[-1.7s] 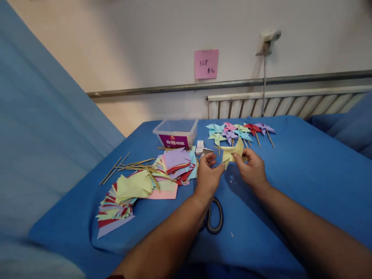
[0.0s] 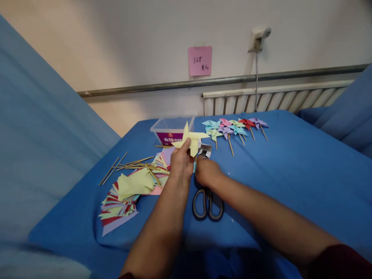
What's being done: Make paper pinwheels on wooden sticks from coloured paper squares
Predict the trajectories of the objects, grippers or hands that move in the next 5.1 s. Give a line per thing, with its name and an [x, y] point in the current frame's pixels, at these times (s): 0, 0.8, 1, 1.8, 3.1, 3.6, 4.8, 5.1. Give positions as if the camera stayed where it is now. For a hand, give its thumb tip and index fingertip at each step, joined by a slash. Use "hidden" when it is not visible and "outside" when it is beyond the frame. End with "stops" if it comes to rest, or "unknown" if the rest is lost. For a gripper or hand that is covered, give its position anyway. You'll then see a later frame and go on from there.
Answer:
yellow paper pinwheel: [190, 139] [213, 150] [215, 150] [210, 145] [204, 142] [207, 144] [208, 146] [211, 146]
wooden stick: hidden [220, 150] [220, 150] [223, 167] [218, 170] [224, 166] [219, 173] [219, 169]
left hand: [191, 138]/[190, 137] [220, 150]/[216, 149] [221, 150]/[218, 150] [213, 149]/[208, 148] [207, 145]/[201, 146] [210, 146]/[205, 147] [208, 148]/[204, 149] [213, 150]/[208, 150]
right hand: [197, 172]/[197, 164] [218, 155]/[215, 153] [218, 154]/[217, 154] [219, 155]/[216, 160] [213, 158]/[210, 166] [209, 162]/[211, 166] [213, 159]/[209, 165] [215, 158]/[213, 164]

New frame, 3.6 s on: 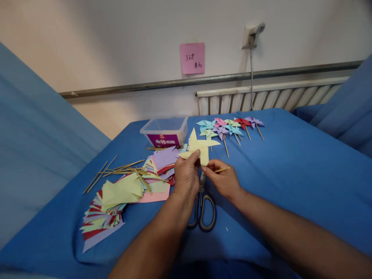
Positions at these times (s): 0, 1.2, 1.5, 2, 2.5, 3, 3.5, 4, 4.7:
yellow paper pinwheel: [199, 147] [200, 149] [203, 150] stops
wooden stick: [217, 171] [212, 180] [212, 175] stops
left hand: [202, 150]/[197, 150] [200, 152]/[195, 153] [205, 154]/[200, 154] stops
right hand: [201, 167]/[204, 171] [204, 164]/[201, 170] [207, 163]/[205, 169] [207, 162]/[208, 169] [207, 162]/[211, 169] [206, 164]/[211, 169] [206, 164]/[212, 169] [205, 164]/[212, 169] [210, 158]/[211, 165]

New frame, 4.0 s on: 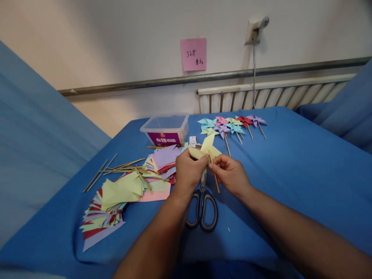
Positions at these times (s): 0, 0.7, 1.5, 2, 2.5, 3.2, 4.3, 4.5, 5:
right hand: [207, 164]/[214, 168] [212, 157]/[212, 164] [210, 160]/[212, 167] stops

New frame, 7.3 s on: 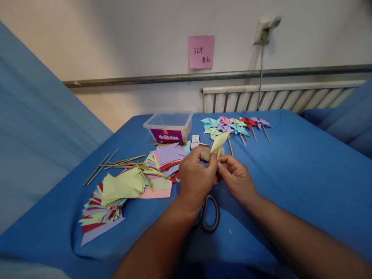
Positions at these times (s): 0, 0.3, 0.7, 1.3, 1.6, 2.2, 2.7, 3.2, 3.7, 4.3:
left hand: [211, 157]/[211, 153] [211, 157]/[211, 153] [211, 157]/[211, 154] [210, 157]/[210, 154] [210, 157]/[211, 156] [211, 157]/[211, 155] [212, 157]/[211, 155] [212, 157]/[212, 155] [218, 154]/[214, 150] [217, 152]/[214, 151]

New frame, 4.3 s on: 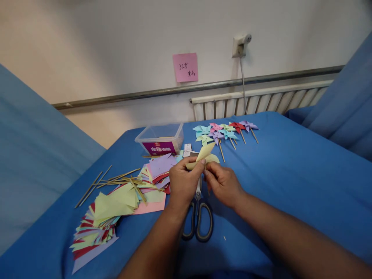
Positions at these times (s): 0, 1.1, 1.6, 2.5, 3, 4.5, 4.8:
yellow paper pinwheel: [204, 157] [201, 156] [201, 155] [202, 156] [202, 156] [196, 154] [195, 155]
left hand: [205, 161]/[203, 160] [203, 158]/[200, 162] [203, 158]/[200, 161] [203, 158]/[200, 161] [204, 160]/[200, 159] [199, 159]/[194, 157] [198, 159]/[194, 158]
right hand: [205, 172]/[204, 178] [206, 170]/[204, 174] [205, 170]/[204, 174] [205, 170]/[205, 173] [206, 170]/[205, 174] [213, 158]/[213, 162] [209, 163]/[211, 166]

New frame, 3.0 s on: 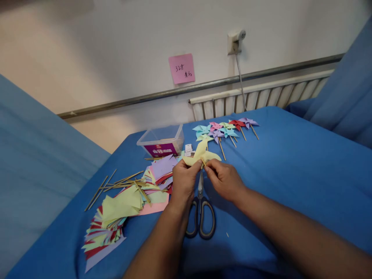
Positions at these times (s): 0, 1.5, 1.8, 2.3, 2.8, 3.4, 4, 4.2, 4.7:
yellow paper pinwheel: [202, 155] [196, 154] [194, 155] [190, 154] [200, 156] stops
wooden stick: [206, 166] [209, 167] [206, 172] [213, 191] [208, 181] [209, 176] stops
left hand: [204, 159]/[199, 158] [198, 158]/[194, 156] [198, 159]/[194, 158] [193, 158]/[189, 157] [202, 161]/[198, 161] stops
right hand: [206, 169]/[206, 172] [212, 157]/[213, 161] [208, 161]/[211, 165] [205, 178]/[201, 194] [202, 168]/[205, 171] stops

